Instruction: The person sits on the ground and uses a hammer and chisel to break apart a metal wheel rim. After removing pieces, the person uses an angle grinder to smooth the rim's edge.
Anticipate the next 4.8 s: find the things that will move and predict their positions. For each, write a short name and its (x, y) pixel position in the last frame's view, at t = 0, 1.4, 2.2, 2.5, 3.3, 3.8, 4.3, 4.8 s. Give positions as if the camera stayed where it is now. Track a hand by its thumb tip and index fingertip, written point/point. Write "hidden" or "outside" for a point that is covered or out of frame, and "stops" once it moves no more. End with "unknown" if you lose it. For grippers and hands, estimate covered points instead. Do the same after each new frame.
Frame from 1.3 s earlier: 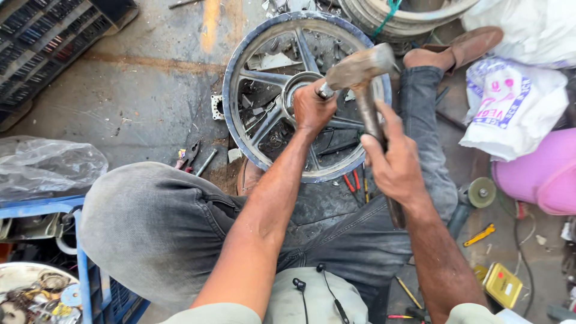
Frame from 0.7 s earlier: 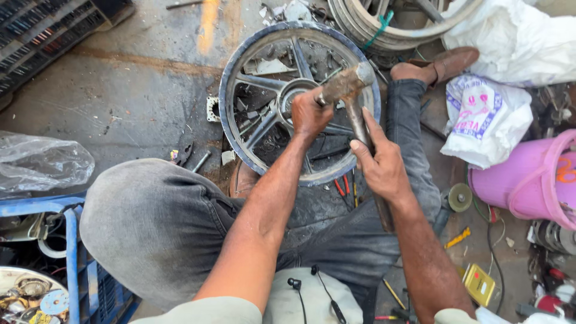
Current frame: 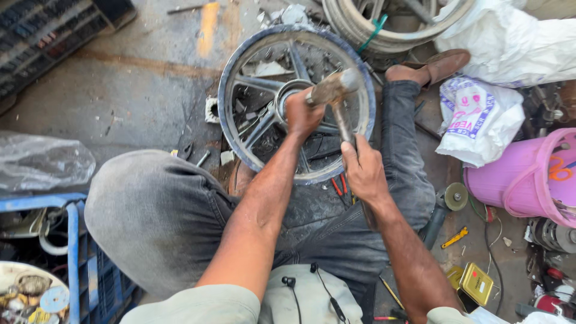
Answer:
short metal sledge hammer: (343, 124) (361, 153) (360, 155) (359, 155) (369, 151) (356, 151) (371, 152) (365, 146)
steel chisel: (311, 100) (319, 67) (323, 72) (324, 76) (321, 86) (322, 85) (326, 90) (321, 90)
left hand: (321, 99)/(322, 93) (329, 77)/(327, 80) (336, 79)/(334, 82) (336, 81)/(330, 88) (333, 83)/(327, 93) (339, 85)/(323, 94) (338, 96)/(328, 97) (333, 90)/(326, 93)
right hand: (346, 141)/(346, 143) (358, 159)/(350, 165) (356, 159)/(350, 164) (355, 159)/(349, 165) (366, 161)/(359, 164) (352, 163)/(348, 170) (364, 162)/(360, 168) (356, 155)/(354, 164)

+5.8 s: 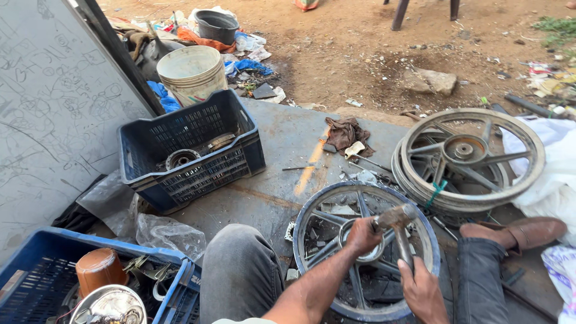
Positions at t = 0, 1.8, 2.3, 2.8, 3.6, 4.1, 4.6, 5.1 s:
short metal sledge hammer: (403, 245) hidden (390, 234) (382, 246) (423, 249) (415, 278) (436, 281) (433, 288)
steel chisel: (374, 225) hidden (360, 215) (357, 224) (349, 225) (334, 201) (342, 210) (340, 213)
blue-edged spoked metal wheel rim: (364, 247) (364, 247) (364, 247) (364, 247) (364, 247) (364, 247) (366, 234) (359, 237)

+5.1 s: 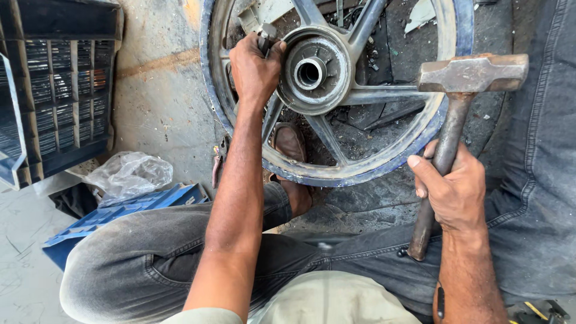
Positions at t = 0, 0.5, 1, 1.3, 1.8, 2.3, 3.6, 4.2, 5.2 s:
short metal sledge hammer: (452, 131) (440, 132) (438, 131) (434, 130) (430, 130) (428, 131) (422, 132) stops
blue-edged spoked metal wheel rim: (312, 73) (315, 75) (322, 79) stops
left hand: (283, 43)/(273, 50) (289, 41)/(280, 48) (298, 45)/(286, 36) (297, 46)/(289, 37) (298, 43)/(293, 37) (300, 43)/(291, 34) (300, 44)/(291, 42) (297, 46)/(291, 46) (297, 48)/(290, 52)
right hand: (412, 159)/(424, 160) (404, 159)/(415, 158) (403, 157)/(415, 156) (401, 154)/(410, 153) (398, 154)/(407, 154) (397, 154)/(407, 152) stops

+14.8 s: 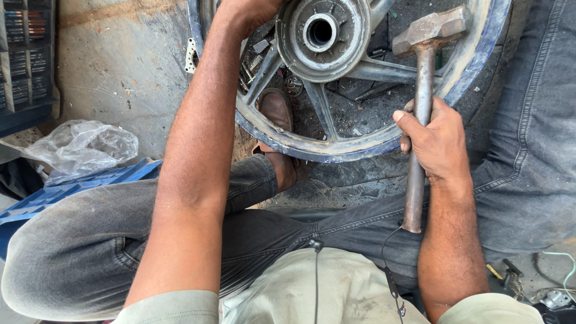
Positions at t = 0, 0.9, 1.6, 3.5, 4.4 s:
short metal sledge hammer: (424, 95) (423, 97) (423, 95) (421, 96) (418, 105)

